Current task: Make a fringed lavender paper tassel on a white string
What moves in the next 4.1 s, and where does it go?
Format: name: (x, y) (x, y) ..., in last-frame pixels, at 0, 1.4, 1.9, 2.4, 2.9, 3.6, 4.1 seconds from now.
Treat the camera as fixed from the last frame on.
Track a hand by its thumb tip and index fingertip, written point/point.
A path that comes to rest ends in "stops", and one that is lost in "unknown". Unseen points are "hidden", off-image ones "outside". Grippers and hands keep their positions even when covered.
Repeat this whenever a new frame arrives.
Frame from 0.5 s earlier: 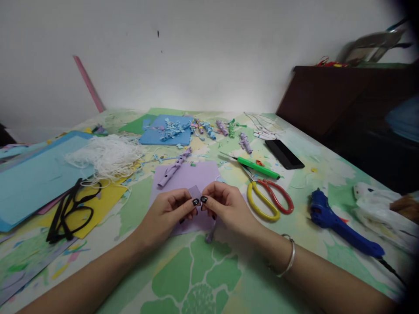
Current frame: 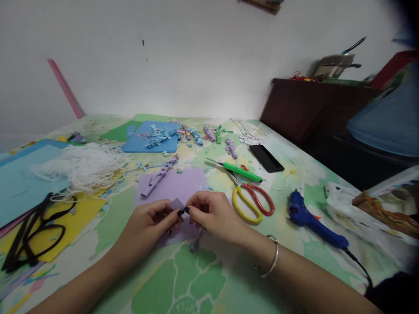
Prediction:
scissors with yellow and red handles: (247, 194) (215, 219) (211, 220) stops
small lavender paper piece: (177, 206) (163, 186) (169, 187) (170, 190) (169, 190) (165, 192) (166, 193)
left hand: (183, 212)/(179, 224) (163, 191)/(160, 193) (167, 195)/(166, 195) stops
right hand: (191, 208)/(187, 211) (195, 237)/(203, 219) (196, 234)/(203, 225) (196, 234)/(204, 227) (197, 233)/(203, 227) (197, 235)/(207, 229) (197, 235)/(203, 228)

